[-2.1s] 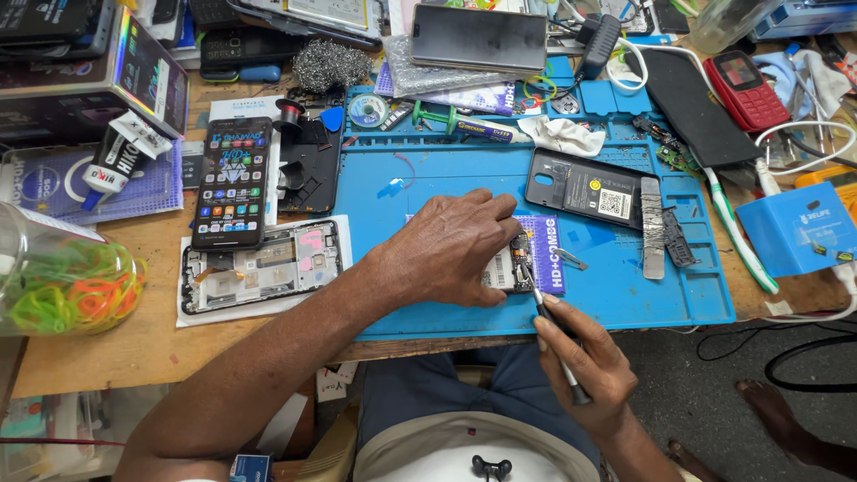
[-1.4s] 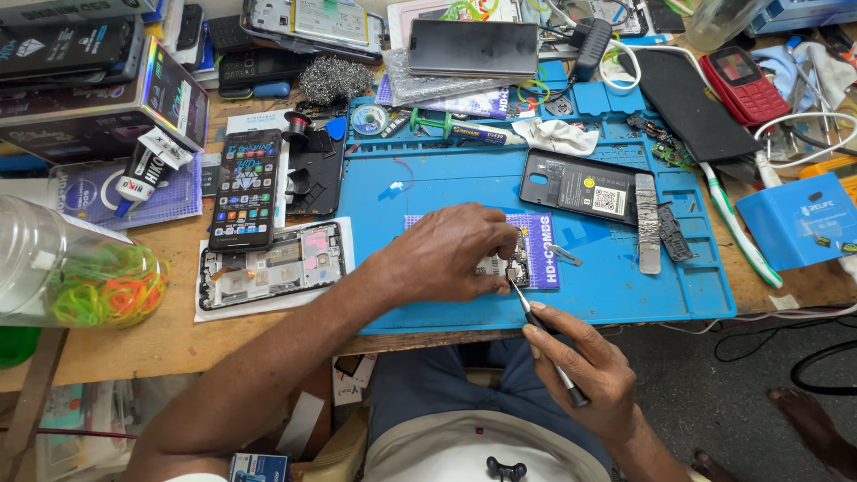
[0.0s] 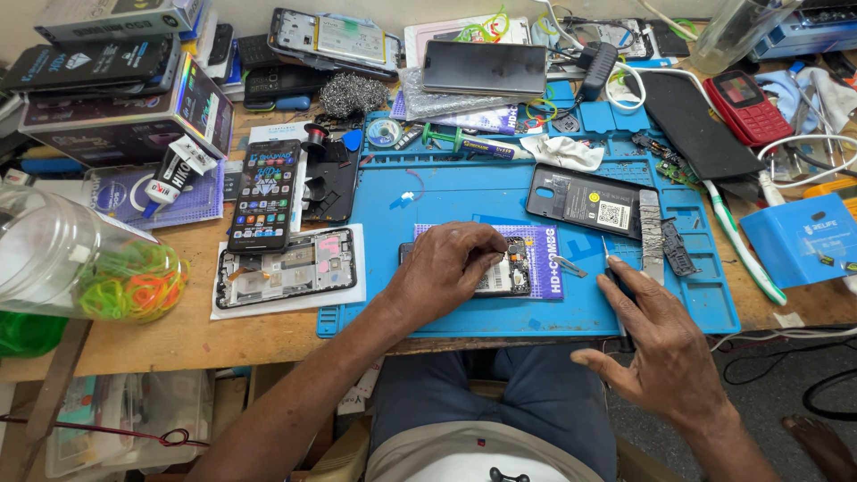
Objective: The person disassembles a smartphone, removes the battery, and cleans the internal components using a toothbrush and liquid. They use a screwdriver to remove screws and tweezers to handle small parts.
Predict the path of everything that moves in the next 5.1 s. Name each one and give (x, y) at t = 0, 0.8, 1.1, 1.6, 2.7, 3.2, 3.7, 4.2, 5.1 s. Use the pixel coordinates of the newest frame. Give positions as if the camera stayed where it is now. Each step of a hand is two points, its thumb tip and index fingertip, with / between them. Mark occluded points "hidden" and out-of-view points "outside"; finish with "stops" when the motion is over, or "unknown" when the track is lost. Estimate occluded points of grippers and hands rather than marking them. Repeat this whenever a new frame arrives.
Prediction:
opened black smartphone with white battery label: (490, 270) (483, 275) (486, 269) (468, 280) (464, 269) (462, 275) (463, 281) (477, 271) (480, 271)
left hand: (499, 256)/(500, 250) (491, 314)/(497, 258) (498, 292)/(505, 243) (519, 250)/(516, 249) (513, 247)/(509, 240) (462, 249)/(499, 255) (461, 260)/(510, 246) (488, 305)/(493, 239) (479, 304)/(498, 236)
right hand: (576, 352)/(606, 283) (572, 292)/(569, 273) (553, 319)/(556, 295) (528, 318)/(534, 289) (527, 314)/(532, 286) (524, 315)/(529, 287) (524, 319)/(529, 290) (562, 307)/(566, 277) (608, 299)/(621, 269)

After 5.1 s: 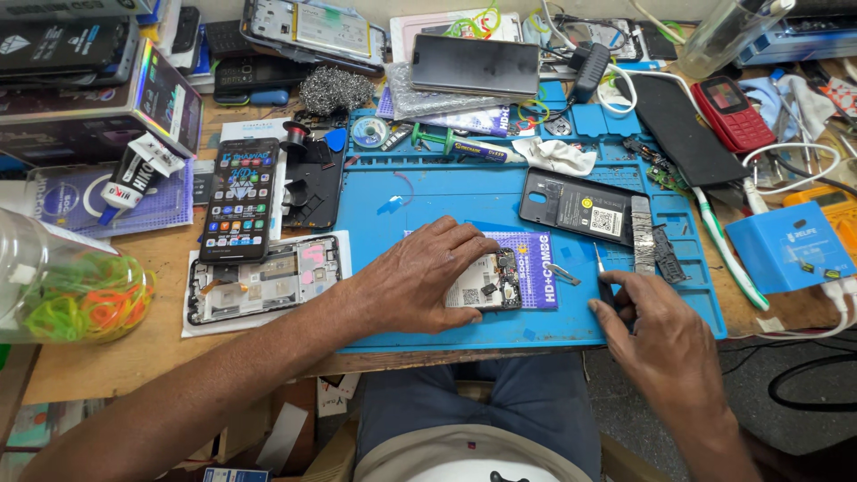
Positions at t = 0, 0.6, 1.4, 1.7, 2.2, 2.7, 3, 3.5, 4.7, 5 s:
black and silver precision screwdriver: (607, 293) (610, 277) (617, 268) stops
opened black smartphone with white battery label: (471, 283) (473, 281) (465, 271) (468, 273) (466, 267) (462, 267) (465, 265) stops
left hand: (470, 317)/(490, 247) (467, 320)/(483, 250) (460, 313)/(487, 233) (463, 312)/(482, 242) (465, 313)/(483, 241) (467, 315)/(482, 250) (469, 313)/(486, 259) stops
right hand: (597, 310)/(610, 280) (611, 289)/(616, 262) (712, 230)/(716, 213) (691, 228)/(702, 211) (671, 305)/(683, 283) (668, 336)/(683, 325) (675, 352)/(688, 328) (674, 352)/(687, 336) (676, 342)/(690, 322) (671, 340)/(685, 322)

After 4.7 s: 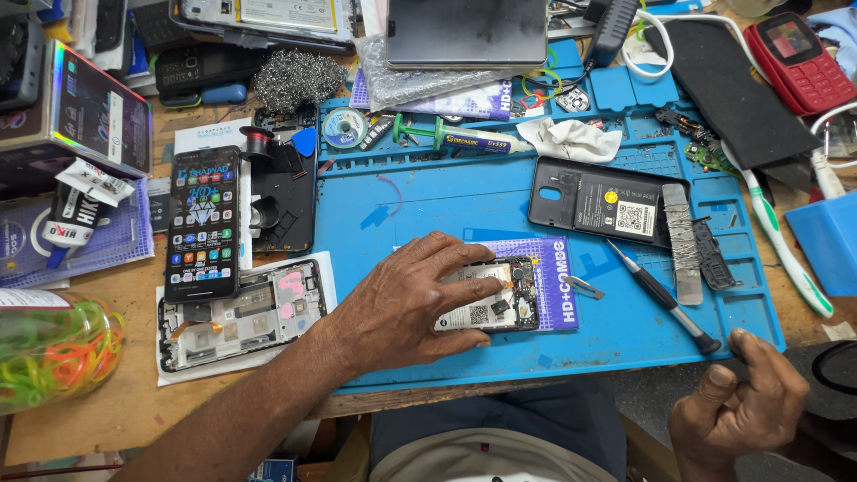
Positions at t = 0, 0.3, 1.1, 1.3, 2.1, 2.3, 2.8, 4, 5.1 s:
opened black smartphone with white battery label: (479, 303) (478, 301) (456, 286) (422, 272) hidden hidden hidden (411, 240) (411, 240)
green and white toothbrush: (778, 238) (778, 238) (782, 200) (812, 212) (388, 162) (236, 182) (296, 220) (16, 456) (318, 404)
left hand: (485, 347)/(499, 289) (483, 342)/(498, 287) (450, 332)/(472, 276) (411, 293)/(427, 251) outside outside outside outside (74, 374)/outside
right hand: (725, 367)/(740, 340) (719, 365)/(734, 340) (739, 233)/(743, 211) (765, 240)/(776, 216) (396, 176)/(380, 125) (286, 198)/(249, 142) (339, 215)/(309, 148) outside (363, 398)/(341, 331)

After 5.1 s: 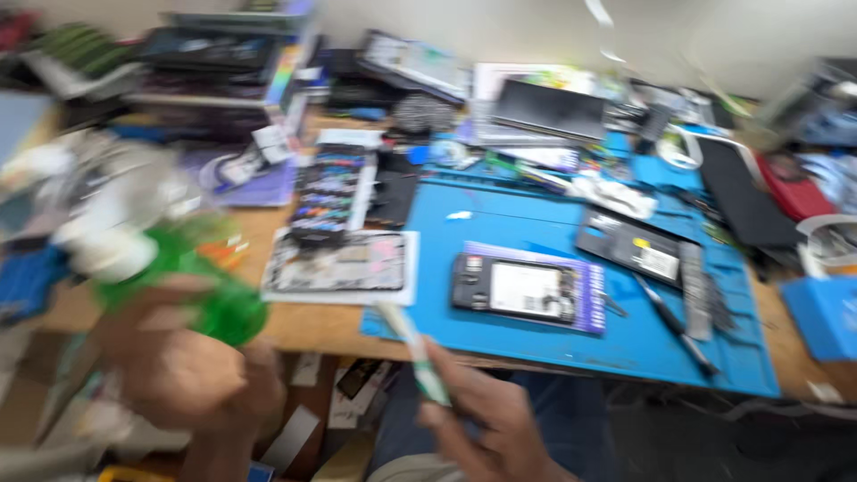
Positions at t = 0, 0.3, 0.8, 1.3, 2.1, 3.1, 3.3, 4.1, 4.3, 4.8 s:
opened black smartphone with white battery label: (517, 289) (517, 289) (549, 302) (548, 298) (561, 295) (557, 298) stops
green and white toothbrush: (431, 380) (645, 408) (631, 378) (666, 369) (618, 436) outside outside (684, 347) (652, 308) (653, 358)
green spray bottle with white nozzle: (174, 281) (253, 306) stops
left hand: (277, 319)/(220, 282) (536, 349)/(561, 279) (548, 340)/(573, 290) (547, 333)/(569, 288) (552, 334)/(576, 289) (557, 338)/(575, 268) (552, 338)/(572, 266) (544, 339)/(564, 271) (543, 337)/(565, 273) (544, 333)/(584, 284)
right hand: (438, 403)/(433, 343) (643, 420)/(654, 374) (620, 390)/(626, 334) (660, 388)/(677, 342) (620, 449)/(626, 404) outside/(579, 457) outside/(587, 464) (647, 353)/(684, 304) (626, 318)/(654, 265) (651, 364)/(653, 338)

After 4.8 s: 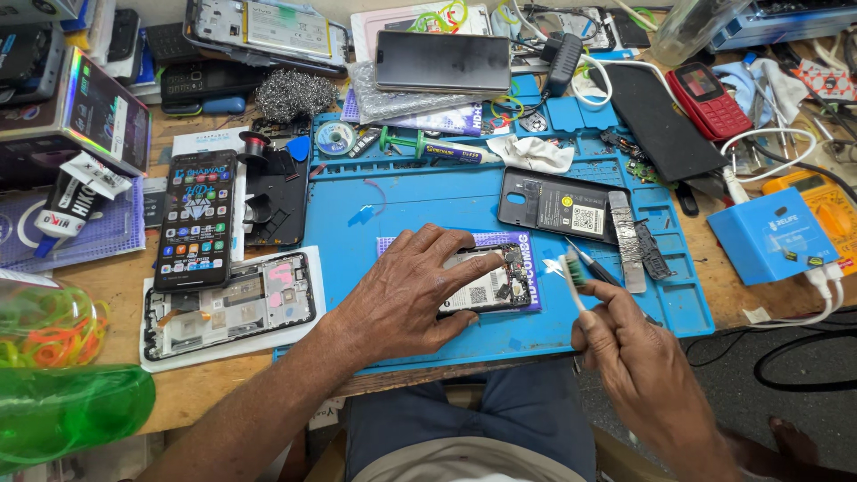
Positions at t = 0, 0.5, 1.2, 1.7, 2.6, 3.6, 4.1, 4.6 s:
green and white toothbrush: (584, 315) (596, 309) (541, 318) (537, 319) (540, 299) (537, 331) (550, 345) (536, 348)
left hand: (466, 320)/(501, 257) (467, 320)/(501, 258) (467, 321)/(492, 266) (464, 320)/(492, 265) (464, 324)/(491, 268) (468, 318)/(489, 266) (467, 319)/(487, 269) (467, 320)/(477, 279)
right hand: (582, 323)/(582, 291) (585, 330)/(576, 267) (527, 310)/(515, 257) (527, 311)/(515, 261) (531, 312)/(518, 258) (515, 297)/(508, 253) (532, 296)/(523, 258) (518, 308)/(507, 267)

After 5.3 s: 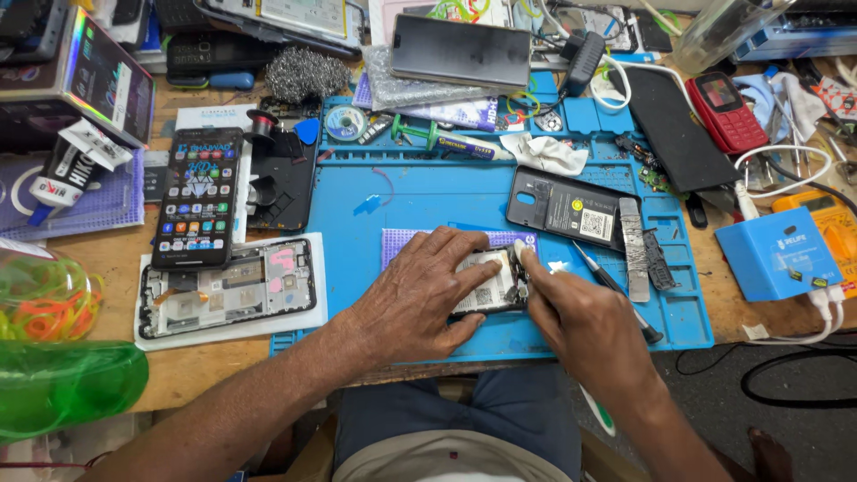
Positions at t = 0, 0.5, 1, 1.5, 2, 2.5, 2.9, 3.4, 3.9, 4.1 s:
black and silver precision screwdriver: (609, 285) (609, 285) (609, 285) (617, 288) (688, 332) (603, 346) (668, 259) (651, 250) stops
opened black smartphone with white battery label: (475, 284) (476, 286) (472, 295) (481, 284) (483, 282) (479, 282) (466, 282) (455, 271) (450, 265) (441, 266)
green and white toothbrush: (558, 333) (556, 335) (664, 238) (675, 214) stops
left hand: (474, 324)/(493, 267) (472, 324)/(491, 271) (469, 328)/(491, 266) (475, 319)/(491, 260) (475, 317)/(494, 253) (471, 319)/(488, 254) (460, 317)/(481, 245) (447, 308)/(471, 236) (443, 291)/(458, 231) (432, 274)/(453, 233)
right hand: (535, 311)/(529, 264) (536, 322)/(528, 273) (653, 246)/(658, 208) (610, 301)/(611, 265) (660, 333)/(650, 297) (574, 326)/(582, 305) (649, 259)/(669, 251) (855, 181)/outside outside (790, 91)/(789, 89)

